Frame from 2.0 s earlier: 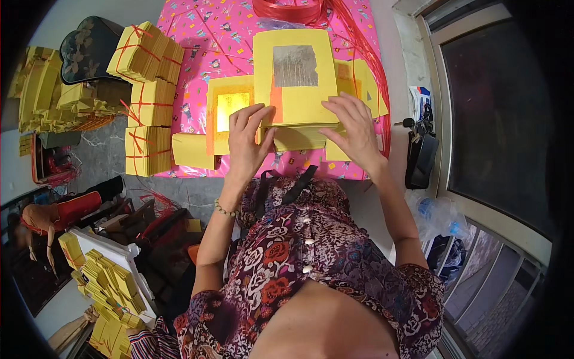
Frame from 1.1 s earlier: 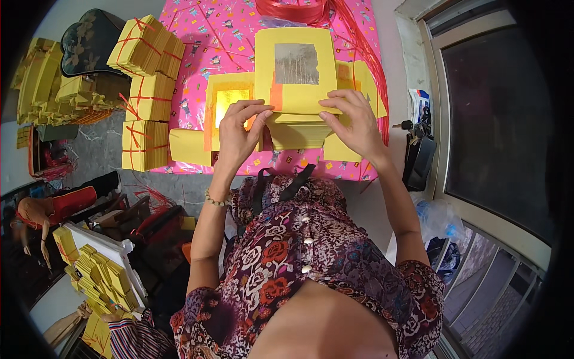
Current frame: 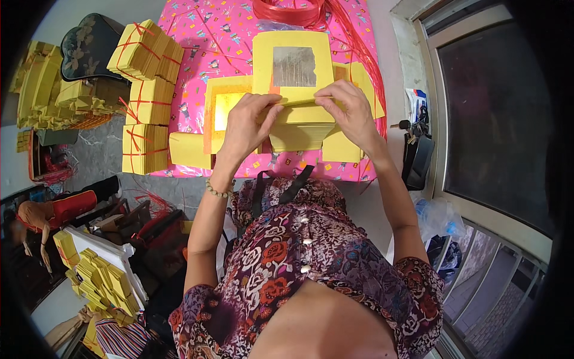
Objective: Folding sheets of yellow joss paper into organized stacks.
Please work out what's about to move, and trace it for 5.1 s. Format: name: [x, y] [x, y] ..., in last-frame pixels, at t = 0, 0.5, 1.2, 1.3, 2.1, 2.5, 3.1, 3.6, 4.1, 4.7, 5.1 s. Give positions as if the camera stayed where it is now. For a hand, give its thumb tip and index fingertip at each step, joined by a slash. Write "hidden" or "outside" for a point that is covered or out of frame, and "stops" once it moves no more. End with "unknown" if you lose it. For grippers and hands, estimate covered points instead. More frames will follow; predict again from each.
yellow joss paper sheets with silver foil: [292, 70] [293, 73] [278, 61] [275, 61] [291, 70] [292, 71] [287, 70] [299, 77] [292, 71] stops
left hand: [280, 108]/[277, 99] [263, 95]/[265, 93] [288, 80]/[288, 78] [288, 85]/[287, 82] [285, 72]/[293, 78] [283, 61]/[288, 73] [276, 59]/[284, 67] [300, 107]/[297, 81] [280, 86]/[257, 53] [280, 91]/[285, 85] [291, 119]/[293, 89]
right hand: [319, 103]/[323, 97] [330, 103]/[334, 93] [303, 119]/[297, 98] [301, 121]/[295, 101] [317, 108]/[320, 87] [329, 107]/[334, 83] [326, 101]/[322, 89] [317, 87]/[318, 75] [323, 122]/[329, 103] [319, 111]/[327, 108] [315, 100]/[323, 100]

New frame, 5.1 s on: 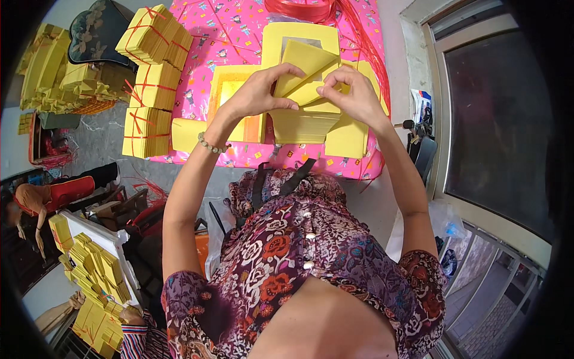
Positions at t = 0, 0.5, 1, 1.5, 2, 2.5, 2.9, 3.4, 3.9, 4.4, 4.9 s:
yellow joss paper sheets with silver foil: [303, 63] [303, 62] [303, 62] [303, 59] [306, 54] [325, 52] [302, 60] [300, 67] [319, 86] [328, 78] [321, 67]
left hand: [297, 108]/[301, 78] [294, 101]/[297, 78] [297, 108]/[300, 78] [293, 96]/[296, 79] [285, 88]/[275, 59] [285, 96]/[288, 77] [249, 76]/[247, 69] [257, 80]/[248, 67] [295, 83]/[296, 61] [314, 75]/[296, 42] [303, 63]/[306, 51]
right hand: [322, 91]/[330, 91] [319, 86]/[328, 88] [319, 86]/[326, 86] [313, 77]/[321, 76] [336, 60]/[339, 55] [340, 55]/[358, 34] [369, 48]/[356, 41] [370, 57]/[354, 46] [339, 47]/[319, 43] [344, 62]/[328, 52] [322, 85]/[335, 55]

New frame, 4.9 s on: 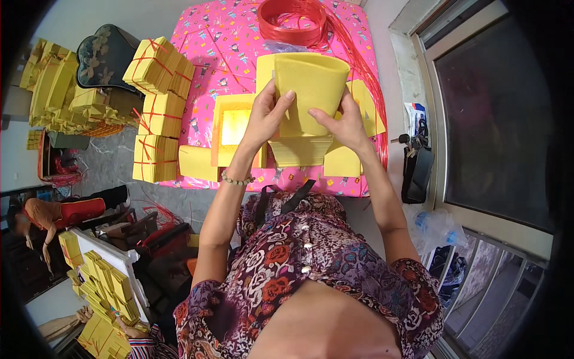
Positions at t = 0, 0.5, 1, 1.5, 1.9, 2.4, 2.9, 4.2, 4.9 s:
yellow joss paper sheets with silver foil: [309, 95] [314, 107] [316, 108] [321, 117] [317, 123] [316, 136] [297, 159] [350, 156] [337, 148]
left hand: [292, 93]/[295, 81] [298, 93]/[304, 87] [305, 100]/[305, 87] [309, 114]/[303, 94] [305, 123]/[299, 106] [305, 129]/[302, 114] [290, 153]/[287, 139] [338, 168]/[332, 154] [326, 172]/[322, 167]
right hand: [312, 112]/[322, 82] [322, 107]/[321, 94] [319, 112]/[326, 92] [321, 133]/[333, 99] [327, 131]/[334, 104] [340, 112]/[340, 114] [323, 157]/[320, 154] [362, 176]/[357, 177] [349, 166]/[360, 165]

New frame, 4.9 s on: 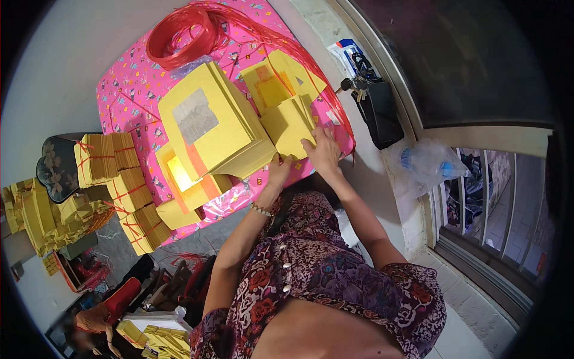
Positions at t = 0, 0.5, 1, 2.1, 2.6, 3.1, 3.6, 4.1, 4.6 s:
left hand: [291, 157]/[286, 152] [288, 156]/[284, 152] [285, 143]/[284, 148] [293, 146]/[290, 148] [295, 146]/[310, 155] [294, 142]/[303, 139] [294, 142]/[306, 141] [280, 143]/[284, 148] [285, 136]/[285, 142]

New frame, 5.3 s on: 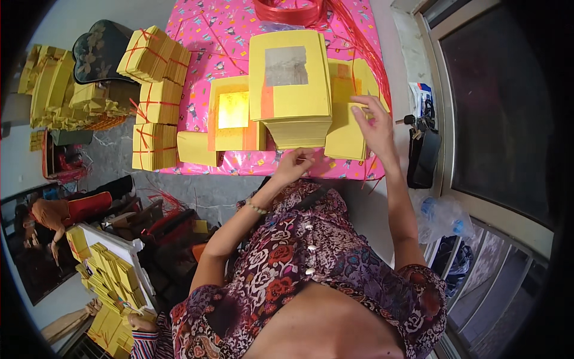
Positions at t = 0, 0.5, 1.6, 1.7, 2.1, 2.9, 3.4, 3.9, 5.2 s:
yellow joss paper sheets with silver foil: [289, 75] [289, 75] [290, 72] [290, 71] [290, 70] [295, 61] [296, 70] [319, 95] [306, 83]
left hand: [312, 159]/[311, 151] [259, 125]/[252, 114] [269, 113]/[258, 103] [268, 112]/[258, 101] [281, 111]/[278, 90] [255, 88]/[251, 79] [254, 88]/[247, 78] [307, 95]/[301, 72] [292, 80]/[294, 64]
right hand: [356, 108]/[357, 98] [304, 118]/[302, 96] [299, 116]/[296, 93] [301, 116]/[299, 96] [310, 103]/[301, 94] [356, 44]/[343, 34] [362, 49]/[343, 39] [327, 68]/[304, 68] [316, 84]/[311, 71]

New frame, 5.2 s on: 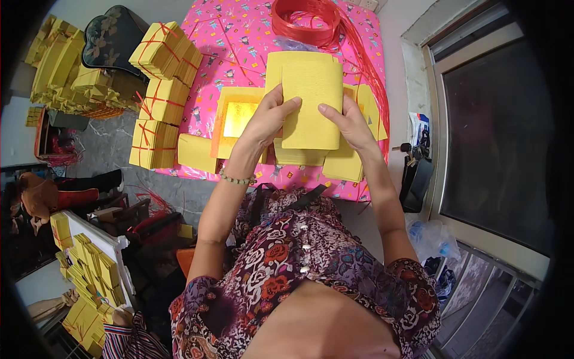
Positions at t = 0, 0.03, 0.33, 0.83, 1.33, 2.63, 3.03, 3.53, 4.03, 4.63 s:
yellow joss paper sheets with silver foil: [311, 103] [311, 102] [312, 110] [322, 119] [318, 127] [324, 162] [323, 166] [332, 167] [342, 167] [339, 148]
left hand: [301, 99]/[304, 84] [300, 99]/[304, 84] [304, 104]/[302, 87] [311, 114]/[307, 95] [308, 121]/[304, 99] [321, 153]/[320, 135] [320, 158]/[320, 146] [328, 170]/[324, 157] [332, 180]/[329, 166] [324, 157]/[325, 157]
right hand: [322, 106]/[317, 93] [321, 106]/[317, 93] [320, 114]/[320, 95] [329, 127]/[330, 105] [339, 115]/[336, 109] [342, 172]/[339, 171] [338, 190]/[336, 187] [345, 192]/[343, 191] [355, 188]/[354, 188] [350, 165]/[355, 169]

